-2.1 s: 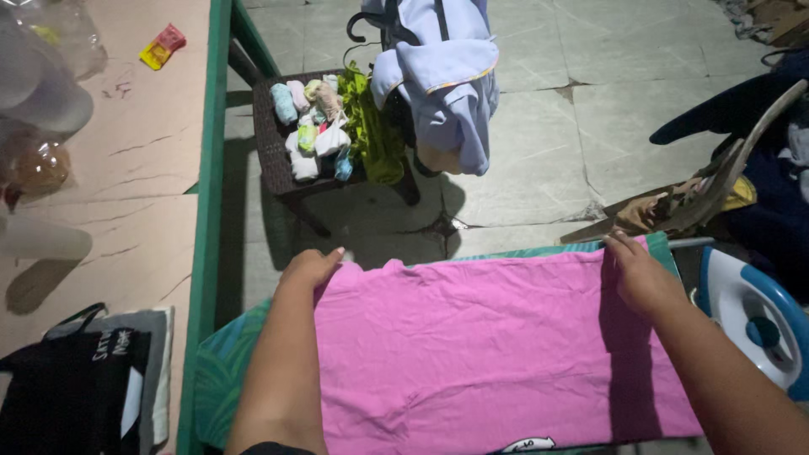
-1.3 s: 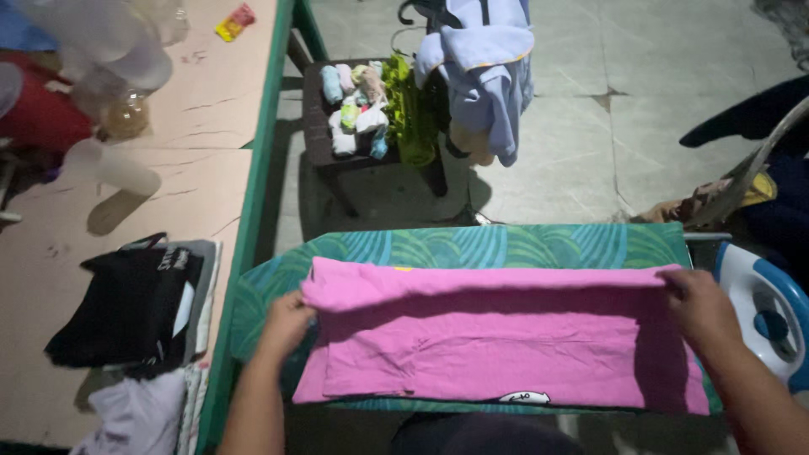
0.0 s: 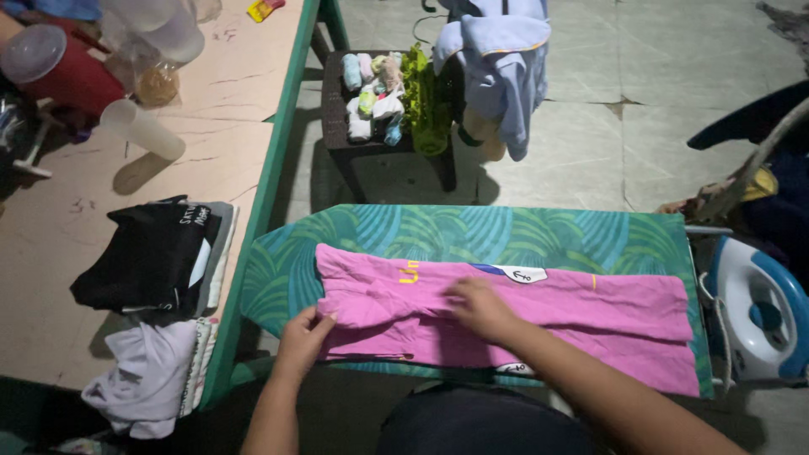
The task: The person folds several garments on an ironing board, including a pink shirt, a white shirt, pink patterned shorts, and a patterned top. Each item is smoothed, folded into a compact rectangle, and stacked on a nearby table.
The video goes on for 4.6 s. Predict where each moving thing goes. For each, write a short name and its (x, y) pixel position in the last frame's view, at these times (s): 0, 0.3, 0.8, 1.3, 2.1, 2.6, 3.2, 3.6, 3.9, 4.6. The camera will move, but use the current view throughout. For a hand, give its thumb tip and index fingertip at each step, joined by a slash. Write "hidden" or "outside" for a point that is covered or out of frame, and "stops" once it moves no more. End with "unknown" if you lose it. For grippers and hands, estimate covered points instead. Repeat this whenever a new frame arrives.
pink printed T-shirt: (503, 321) (500, 321) (509, 322) (490, 316) (512, 331) (517, 338) (495, 319) (468, 320) (409, 313) (406, 303)
left hand: (335, 318)/(336, 314) (329, 313)/(341, 300) (346, 270)/(332, 254) (474, 241)/(481, 204) (580, 293)/(578, 279) (585, 346)/(574, 345) (485, 345)/(488, 324) (441, 311)/(439, 298) (357, 280)/(394, 284) (348, 306)/(346, 271)
right hand: (450, 309)/(444, 296) (395, 309)/(384, 300) (422, 306)/(414, 283) (477, 269)/(471, 269) (594, 271)/(606, 223) (582, 341)/(583, 321) (654, 322)/(680, 321) (593, 307)/(614, 293) (402, 319)/(416, 290) (496, 283)/(504, 263)

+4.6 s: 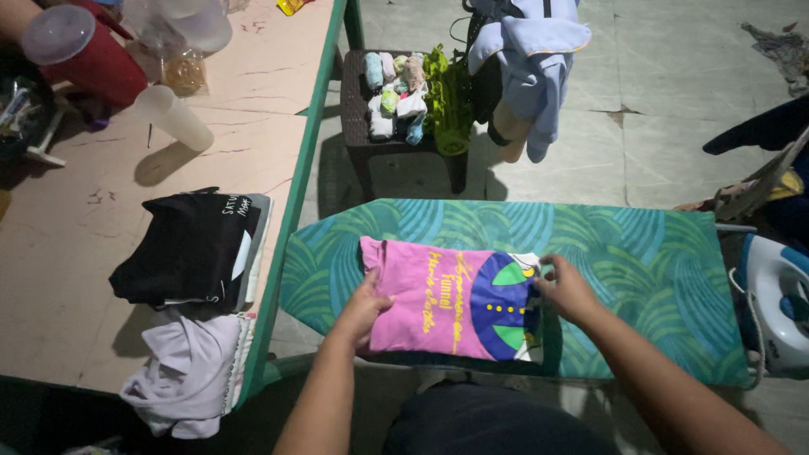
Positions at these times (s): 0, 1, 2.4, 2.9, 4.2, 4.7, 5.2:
pink printed T-shirt: (449, 300) (445, 305) (404, 299) (436, 277) (278, 237) (200, 235) (199, 237)
left hand: (396, 301)/(390, 267) (395, 292)/(384, 270) (368, 297)/(351, 284) (354, 253)/(397, 257) (242, 263)/(218, 260) (180, 266)/(150, 276) (252, 257)/(194, 244)
right hand: (537, 282)/(543, 262) (523, 291)/(539, 268) (438, 295)/(448, 288) (442, 336)/(416, 311) (407, 262)/(402, 272) (408, 272)/(413, 277) (379, 285)/(382, 280)

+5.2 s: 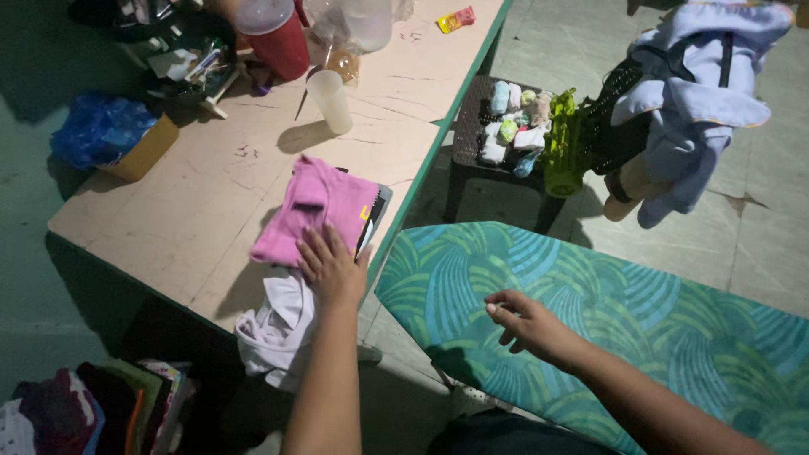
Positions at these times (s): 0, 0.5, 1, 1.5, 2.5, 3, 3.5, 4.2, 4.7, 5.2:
pink printed T-shirt: (319, 215) (294, 224) stops
white T-shirt with colorful print: hidden hidden outside outside outside outside hidden (660, 384) (723, 417) (798, 447)
left hand: (370, 247)/(326, 221) (509, 271)/(489, 227) outside outside outside outside outside (611, 449)/(623, 415) (661, 427)/(648, 422) (707, 411)/(690, 392)
right hand: (490, 309)/(487, 304) (534, 315)/(546, 276) outside outside outside outside outside outside (730, 417)/(711, 410) outside/(799, 389)

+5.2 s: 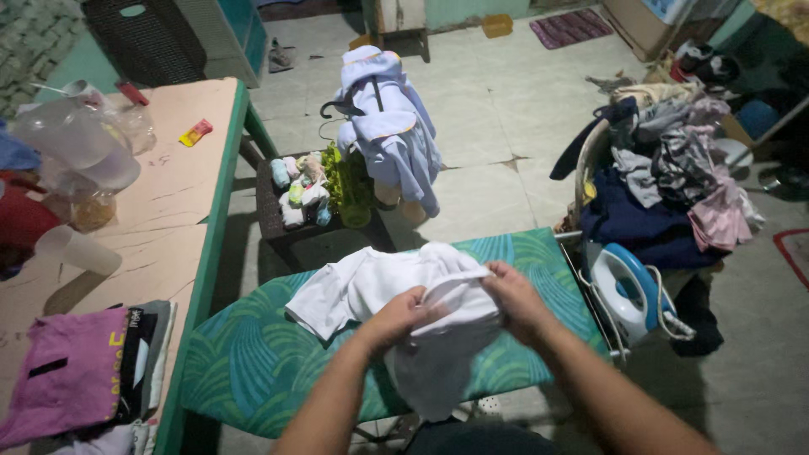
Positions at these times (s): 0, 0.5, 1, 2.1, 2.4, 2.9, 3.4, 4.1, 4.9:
white T-shirt with colorful print: (415, 310) (454, 262) (458, 253) (452, 269) (443, 260) (444, 269) (445, 255) (448, 257) (424, 279)
left hand: (436, 316)/(433, 310) (434, 264)/(434, 239) (399, 205)/(412, 196) (435, 221)/(461, 217) (433, 225)/(452, 220) (439, 257)/(437, 231) (440, 293)/(442, 279) (334, 207)/(376, 197) (414, 275)/(408, 263)
right hand: (479, 279)/(473, 269) (502, 209)/(481, 203) (483, 226)/(464, 206) (469, 267)/(469, 221) (491, 219)/(474, 234) (486, 215)/(454, 230) (454, 252)/(431, 221) (539, 229)/(547, 228) (461, 210)/(461, 218)

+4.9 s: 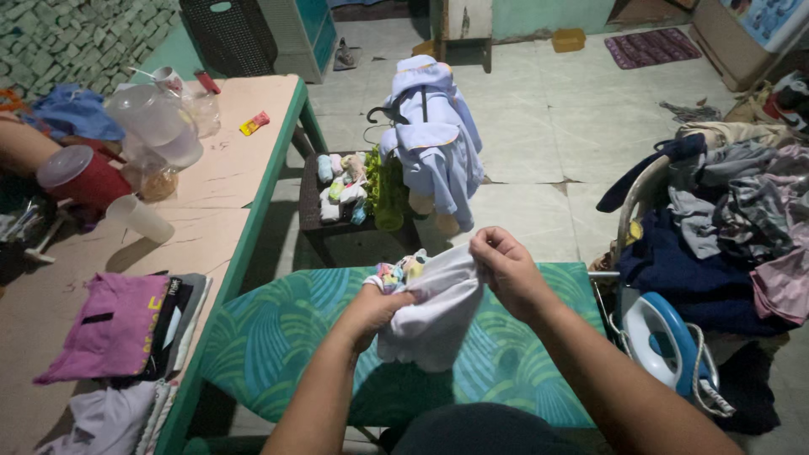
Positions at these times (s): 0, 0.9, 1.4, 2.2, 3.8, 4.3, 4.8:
white T-shirt with colorful print: (427, 303) (435, 295) (411, 280) (449, 309) (448, 216) (465, 268) (474, 223)
left hand: (418, 298)/(415, 284) (427, 256)/(455, 254) (292, 273)/(306, 258) (417, 282)/(416, 270) (351, 226)/(348, 232) (364, 257)/(368, 249) (336, 200)/(338, 192)
right hand: (475, 241)/(475, 248) (473, 274)/(449, 283) (602, 195)/(595, 200) (491, 270)/(483, 263) (568, 230)/(556, 233) (576, 258)/(555, 234) (644, 180)/(619, 153)

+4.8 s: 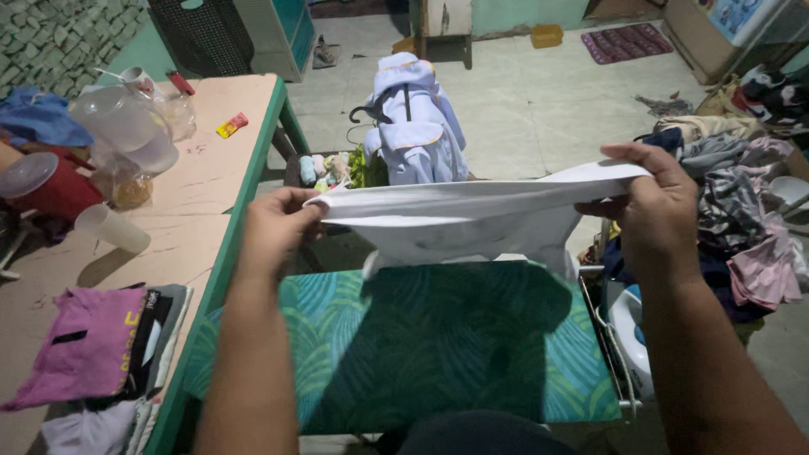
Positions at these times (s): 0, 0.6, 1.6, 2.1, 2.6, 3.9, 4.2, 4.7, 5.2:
white T-shirt with colorful print: (461, 225) (445, 207) (404, 264) (441, 320) (444, 321) (439, 332) (439, 331) (436, 338) (433, 338)
left hand: (319, 204)/(321, 196) (287, 157)/(285, 153) (437, 109)/(433, 102) (341, 330)/(329, 318) (345, 384)/(335, 375) (335, 415)/(332, 419) (328, 325)/(320, 321) (335, 277)/(326, 282) (329, 277)/(321, 286)
right hand: (631, 179)/(605, 152) (593, 138)/(576, 113) (539, 323)/(527, 318) (557, 389)/(551, 384) (555, 384)/(554, 384) (546, 375)/(553, 361) (549, 327)/(562, 313) (521, 268)/(529, 253) (526, 295)/(541, 282)

